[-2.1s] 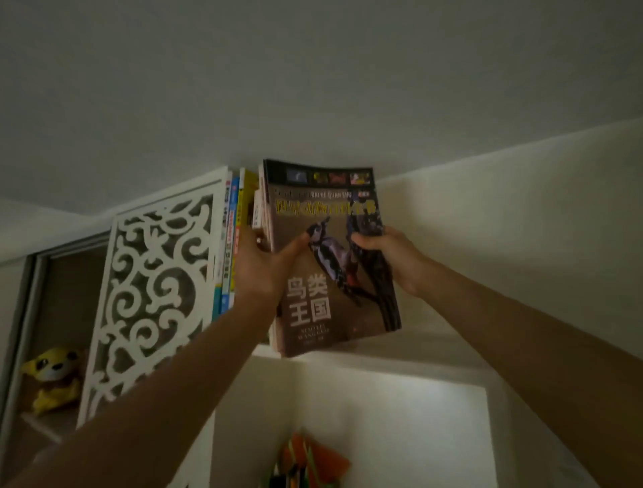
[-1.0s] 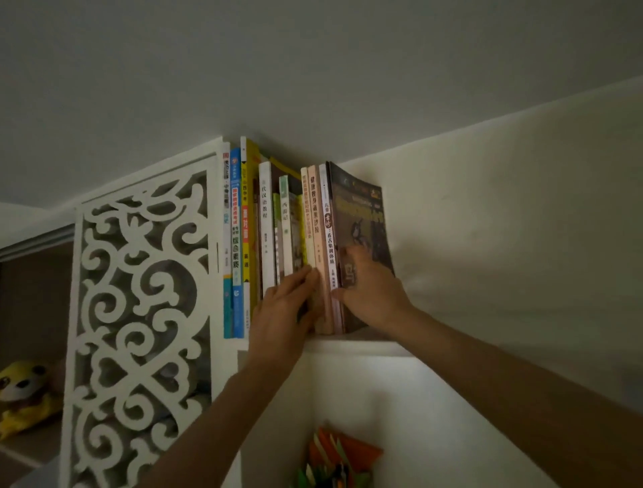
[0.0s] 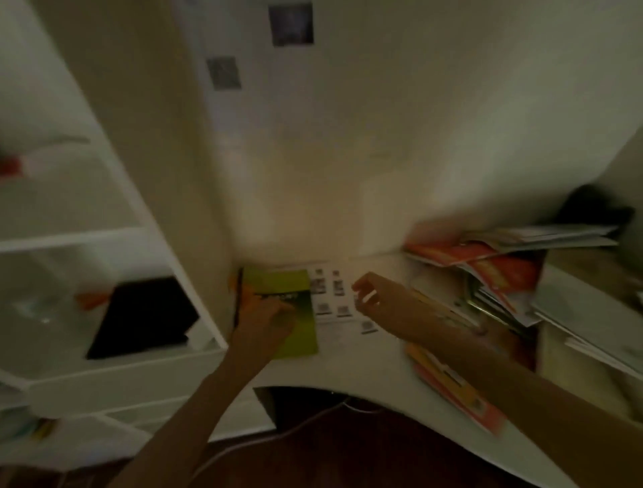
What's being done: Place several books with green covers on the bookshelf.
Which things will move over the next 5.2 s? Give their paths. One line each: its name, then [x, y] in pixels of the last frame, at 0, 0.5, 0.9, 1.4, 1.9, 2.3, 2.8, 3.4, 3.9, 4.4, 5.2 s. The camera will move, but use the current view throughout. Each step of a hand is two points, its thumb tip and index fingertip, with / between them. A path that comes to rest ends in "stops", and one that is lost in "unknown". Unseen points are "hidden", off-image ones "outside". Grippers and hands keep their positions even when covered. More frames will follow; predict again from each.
green book with orange flower: [281, 307] [281, 307] [278, 307] [307, 308] [286, 320] [283, 321] [306, 321] [276, 322] [298, 278] [303, 263] [314, 255]
illustrated story booklets: [337, 300] [337, 300] [337, 300] [337, 300] [337, 300] [330, 289] [391, 283] [324, 317] [309, 337] [301, 324] [311, 307]
left hand: [295, 321]/[293, 313] [259, 350]/[246, 361] [254, 343]/[240, 352] [261, 333]/[242, 346] [253, 335]/[249, 349] [252, 330]/[247, 346] [280, 319]/[271, 342] [256, 322]/[257, 326] [275, 319]/[266, 337] [282, 316]/[279, 313] [290, 305]/[285, 291]
right hand: [355, 301]/[353, 289] [340, 325]/[339, 320] [293, 312]/[297, 317] [326, 314]/[321, 313] [350, 287]/[371, 287] [324, 289]/[344, 294] [404, 281]/[411, 274] [284, 311]/[302, 296] [329, 326]/[347, 321] [315, 309]/[323, 311] [330, 308]/[336, 291]

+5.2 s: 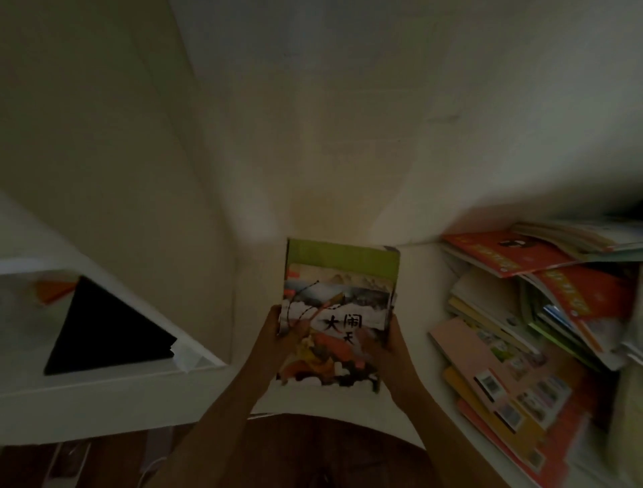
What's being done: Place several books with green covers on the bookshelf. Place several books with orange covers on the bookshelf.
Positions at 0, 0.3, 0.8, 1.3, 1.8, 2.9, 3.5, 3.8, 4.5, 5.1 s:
green book with orange flower: [342, 262] [329, 285] hidden hidden hidden hidden hidden hidden hidden hidden
illustrated story booklets: [335, 330] [339, 449] hidden hidden hidden hidden hidden hidden hidden hidden
left hand: [304, 320]/[299, 300] [292, 356]/[279, 348] unknown
right hand: [357, 328]/[366, 306] [362, 355]/[364, 324] unknown

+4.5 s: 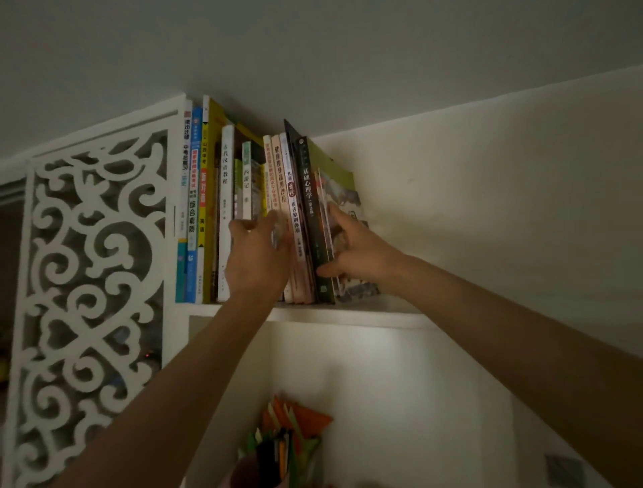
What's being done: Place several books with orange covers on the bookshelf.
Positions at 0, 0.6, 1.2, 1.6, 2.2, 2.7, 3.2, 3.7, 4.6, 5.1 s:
left hand: [286, 230]/[279, 209] [452, 419]/[459, 415] unknown
right hand: [311, 276]/[317, 199] [555, 429]/[537, 407] unknown

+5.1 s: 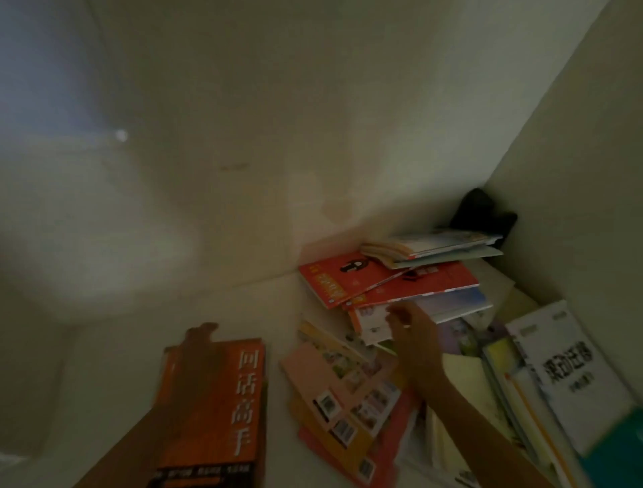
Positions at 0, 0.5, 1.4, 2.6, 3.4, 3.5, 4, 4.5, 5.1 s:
stack of books with orange and black cover: [216, 413] [216, 413] hidden [253, 377] [227, 463] [189, 452] hidden hidden hidden
magazines with blue cyclist cover: [432, 244] [435, 241] [423, 237] [198, 430] outside outside hidden hidden hidden
left hand: [226, 345]/[214, 331] [419, 266]/[418, 239] [400, 223]/[397, 225] [177, 419]/[162, 439] outside outside unknown
right hand: [391, 313]/[386, 311] [448, 272]/[453, 265] [447, 248]/[428, 245] [227, 404]/[271, 388] outside/[232, 466] [151, 486]/[178, 468] unknown

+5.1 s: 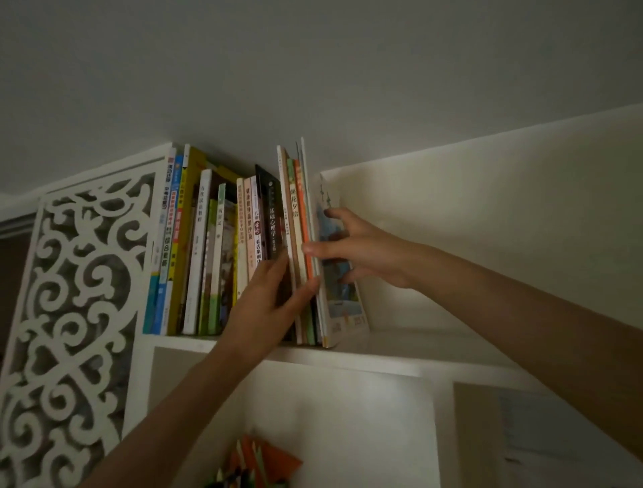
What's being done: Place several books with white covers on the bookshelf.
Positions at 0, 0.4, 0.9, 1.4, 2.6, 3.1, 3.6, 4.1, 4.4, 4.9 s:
magazines with blue cyclist cover: [334, 252] [320, 258] [317, 281] stops
left hand: [321, 276]/[307, 241] [299, 297]/[264, 235] [365, 457]/[380, 435] unknown
right hand: [300, 242]/[317, 214] [290, 255]/[297, 214] [408, 365]/[401, 349] unknown

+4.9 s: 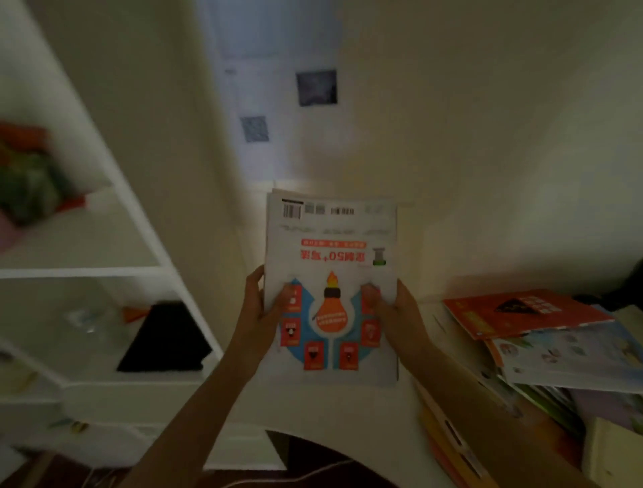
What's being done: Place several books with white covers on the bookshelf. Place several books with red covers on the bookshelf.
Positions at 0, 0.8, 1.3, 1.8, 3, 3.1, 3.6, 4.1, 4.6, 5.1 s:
stack of white books with torch picture: [332, 289] hidden outside outside hidden hidden hidden hidden hidden hidden
stack of books with red cover: [522, 311] [522, 311] [522, 311] [522, 311] [522, 311] [522, 311] [513, 315] [523, 333] [544, 353] [495, 361]

